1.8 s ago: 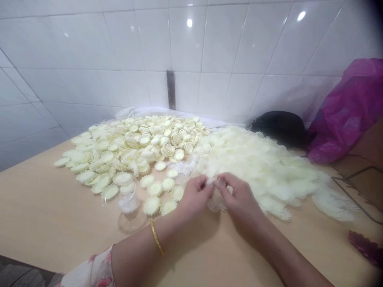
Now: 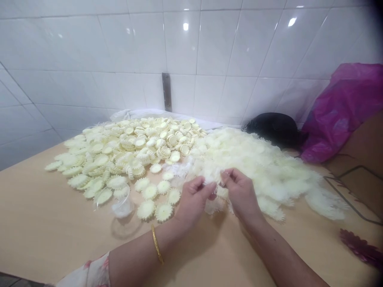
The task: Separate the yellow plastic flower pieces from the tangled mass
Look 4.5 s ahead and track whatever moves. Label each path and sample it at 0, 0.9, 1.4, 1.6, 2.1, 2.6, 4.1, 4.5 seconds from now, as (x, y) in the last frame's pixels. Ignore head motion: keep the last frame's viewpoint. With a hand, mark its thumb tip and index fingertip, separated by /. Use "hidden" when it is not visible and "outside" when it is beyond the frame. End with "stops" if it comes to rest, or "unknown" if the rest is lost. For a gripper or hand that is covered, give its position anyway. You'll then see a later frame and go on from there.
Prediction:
left hand: (216, 184)/(212, 193) (209, 180)/(207, 183) (214, 182)/(214, 183) (214, 182)/(214, 182) (214, 187)/(211, 187) (210, 183)/(209, 183) (212, 184)/(207, 193) (211, 182)/(206, 185)
right hand: (222, 170)/(224, 181) (215, 175)/(216, 177) (214, 177)/(221, 187) (215, 176)/(221, 186) (221, 178)/(214, 171) (214, 184)/(216, 185) (208, 192)/(221, 194) (222, 174)/(225, 183)

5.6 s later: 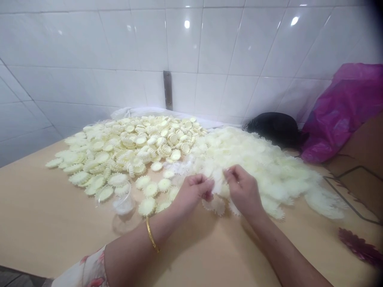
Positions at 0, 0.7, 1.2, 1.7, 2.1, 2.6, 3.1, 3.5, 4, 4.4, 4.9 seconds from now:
stack of pale yellow flower pieces: (217, 181) (217, 179) (213, 178) (210, 182) (207, 180) (203, 187) (205, 193) (212, 183) (212, 183) (208, 184) (211, 185)
left hand: (216, 182)/(209, 191) (213, 177)/(211, 174) (207, 176)/(206, 186) (211, 181)/(208, 186) (203, 171)/(203, 181) (205, 178)/(200, 179) (211, 179)/(203, 189) (211, 181)/(207, 184) (207, 174)/(210, 188) (209, 179)/(205, 184) (215, 183)/(210, 190)
right hand: (225, 170)/(227, 180) (224, 172)/(228, 181) (223, 173)/(225, 177) (215, 181)/(215, 182) (218, 181)/(215, 185) (211, 195)/(210, 198) (208, 188)/(208, 187) (212, 185)/(214, 183) (223, 183)/(216, 185) (222, 179)/(216, 174) (215, 179)/(222, 193)

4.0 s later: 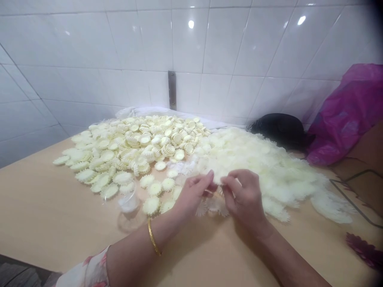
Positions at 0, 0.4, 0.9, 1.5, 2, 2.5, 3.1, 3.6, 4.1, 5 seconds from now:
stack of pale yellow flower pieces: (217, 183) (213, 184) (216, 185) (216, 187) (217, 184) (211, 186) (212, 187) (216, 191) (214, 189) (220, 195)
left hand: (212, 174)/(215, 188) (214, 179)/(209, 184) (220, 184)/(214, 191) (216, 179)/(207, 188) (218, 184)/(211, 184) (215, 188)/(214, 183) (216, 182)/(210, 185) (221, 190)/(213, 189) (219, 187)/(211, 188) (221, 193)/(216, 196)
right hand: (228, 184)/(221, 186) (227, 179)/(221, 174) (220, 179)/(227, 193) (220, 176)/(215, 180) (224, 177)/(221, 179) (211, 195)/(207, 177) (218, 183)/(228, 195) (220, 178)/(226, 190) (215, 185)/(218, 187) (219, 182)/(222, 191)

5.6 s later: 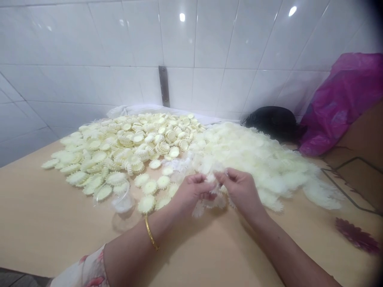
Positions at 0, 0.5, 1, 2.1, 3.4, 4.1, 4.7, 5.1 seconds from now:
stack of pale yellow flower pieces: (213, 181) (212, 188) (210, 179) (208, 182) (208, 187) (205, 186) (204, 169) (210, 175)
left hand: (219, 185)/(215, 186) (223, 197)/(220, 198) (210, 178)/(207, 172) (209, 178)/(207, 179) (211, 180)/(206, 187) unknown
right hand: (215, 173)/(229, 187) (220, 168)/(224, 176) (217, 177)/(220, 186) (216, 171)/(224, 184) (213, 179)/(217, 189) (218, 173)/(220, 184) (226, 167)/(227, 173) (224, 169)/(224, 181)

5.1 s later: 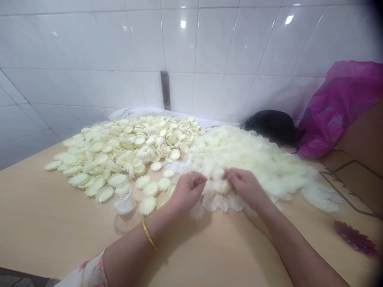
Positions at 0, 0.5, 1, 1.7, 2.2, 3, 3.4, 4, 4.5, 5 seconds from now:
stack of pale yellow flower pieces: (211, 177) (206, 183) (209, 185) (212, 182) (212, 185) (213, 183) (212, 186) (211, 189) stops
left hand: (205, 184)/(209, 185) (208, 181)/(203, 173) (209, 178)/(202, 175) (205, 171)/(207, 183) (212, 183)/(205, 184) (210, 185)/(202, 182) (212, 186)/(206, 185) (215, 183)/(210, 194) (217, 186)/(210, 194) (214, 188)/(210, 193)
right hand: (224, 171)/(224, 183) (223, 175)/(220, 166) (216, 180)/(213, 172) (221, 174)/(219, 179) (218, 175)/(218, 183) (221, 173)/(223, 181) (215, 176)/(215, 183) (211, 180)/(205, 190) (216, 175)/(217, 189) (214, 180)/(215, 185)

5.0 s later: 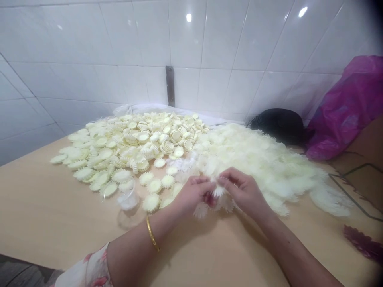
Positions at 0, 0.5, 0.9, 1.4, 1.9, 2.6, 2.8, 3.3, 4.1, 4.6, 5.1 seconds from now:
stack of pale yellow flower pieces: (218, 189) (214, 184) (215, 187) (213, 188) (217, 188) (217, 189) (216, 188) (216, 188) (218, 177) (215, 183) (216, 185)
left hand: (219, 187)/(215, 192) (215, 177)/(218, 188) (217, 183)/(215, 187) (213, 180)/(217, 186) (218, 187)/(216, 190) (222, 188)/(219, 188) (221, 190)/(218, 191) (224, 193)/(219, 199) (221, 184)/(215, 193) (213, 177)/(208, 182) (212, 175)/(202, 184)
right hand: (219, 179)/(220, 184) (217, 179)/(214, 185) (217, 178)/(219, 189) (214, 182)/(214, 190) (218, 178)/(219, 190) (216, 180)/(219, 191) (217, 179)/(220, 192) (219, 181)/(222, 194) (241, 160)/(245, 172) (220, 178)/(221, 186) (223, 177)/(222, 179)

